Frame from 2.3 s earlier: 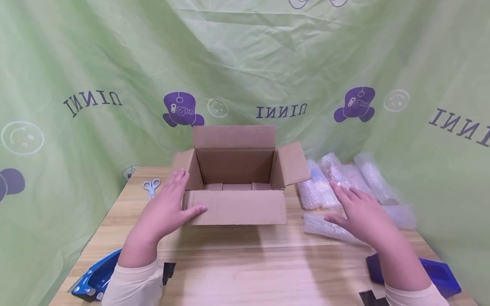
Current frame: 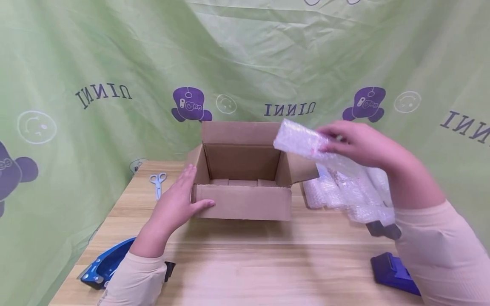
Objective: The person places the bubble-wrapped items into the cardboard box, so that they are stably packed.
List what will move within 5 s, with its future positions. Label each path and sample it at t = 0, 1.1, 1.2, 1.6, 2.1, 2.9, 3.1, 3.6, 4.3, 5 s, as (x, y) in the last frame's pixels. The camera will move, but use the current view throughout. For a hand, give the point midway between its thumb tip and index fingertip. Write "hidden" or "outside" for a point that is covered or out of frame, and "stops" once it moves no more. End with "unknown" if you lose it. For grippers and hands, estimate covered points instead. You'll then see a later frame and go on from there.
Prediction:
short bubble-wrapped packet with red marking: (314, 145) (249, 146) (249, 149) (248, 154) (249, 179) stops
long whitish bubble-wrapped packet: (381, 214) (381, 214) (381, 214) (381, 214) (381, 214) (381, 214) (381, 214) (381, 214) (386, 213) (391, 215)
right hand: (318, 142) (250, 142) (249, 145) (248, 150) (249, 147) (311, 134) (327, 140) (359, 167) (386, 213) (384, 212)

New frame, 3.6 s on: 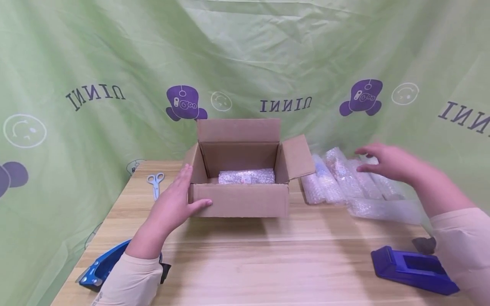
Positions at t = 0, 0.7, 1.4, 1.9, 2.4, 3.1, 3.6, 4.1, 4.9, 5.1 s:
long whitish bubble-wrapped packet: (385, 210) (384, 209) (389, 212) (368, 170) (330, 137) (268, 136) (243, 159) (239, 174) hidden hidden
right hand: (357, 162) (385, 208) (383, 207) (366, 159) (332, 132) (266, 131) (240, 157) (237, 171) (273, 133) (295, 120)

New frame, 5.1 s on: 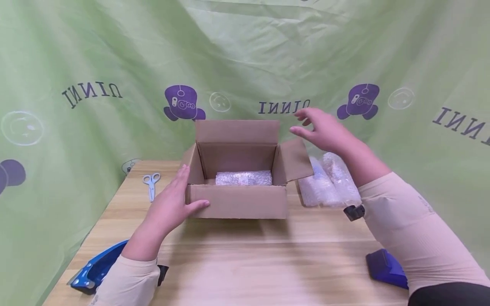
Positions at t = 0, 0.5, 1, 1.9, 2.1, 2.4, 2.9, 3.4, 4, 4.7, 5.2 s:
pink bubble-wrapped packet: (308, 187) (308, 187) (308, 187) (310, 185) (315, 180) (323, 169) (330, 139) (314, 117) (261, 123) (240, 169) hidden
right hand: (294, 122) (323, 138) (315, 174) (313, 185) (317, 180) (326, 169) (338, 141) (323, 117) (277, 124) (253, 166) (254, 172)

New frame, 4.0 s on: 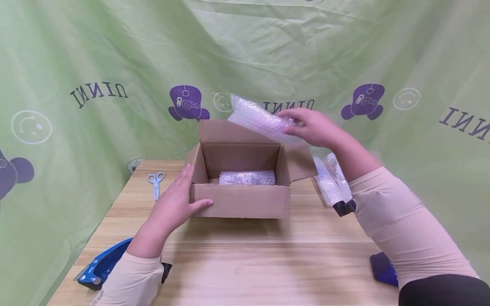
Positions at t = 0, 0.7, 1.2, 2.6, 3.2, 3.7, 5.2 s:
pink bubble-wrapped packet: (265, 122) (244, 168) hidden hidden hidden hidden hidden
bubble-wrapped packet with blue contents: (327, 183) (327, 183) (327, 183) (327, 183) (327, 183) (329, 181) (304, 111)
right hand: (281, 123) (256, 166) (257, 172) (325, 156) (326, 176) (328, 176) (320, 121)

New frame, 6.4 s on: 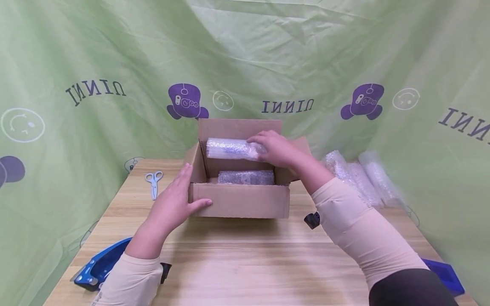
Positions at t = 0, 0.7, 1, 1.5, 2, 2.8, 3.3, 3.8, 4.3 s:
bubble-wrapped packet with blue contents: (239, 150) (243, 176) stops
right hand: (252, 149) (256, 154) (276, 136) (328, 130) (342, 165) (340, 181) (342, 179) (347, 181) (349, 171)

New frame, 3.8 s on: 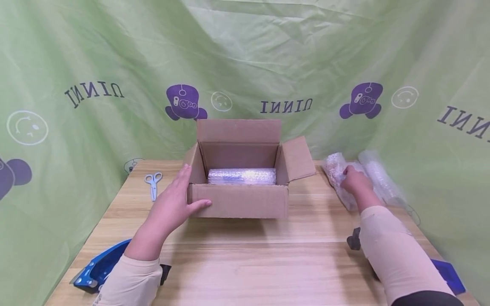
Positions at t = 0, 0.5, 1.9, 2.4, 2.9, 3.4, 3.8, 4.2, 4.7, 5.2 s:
wide bubble-wrapped packet with multicolored contents: (342, 180) (344, 172) (288, 121) (251, 148) (239, 174) stops
right hand: (347, 180) (348, 170) (299, 124) (260, 151) (246, 175) (246, 176) (250, 171) (280, 140) (347, 132) (360, 170)

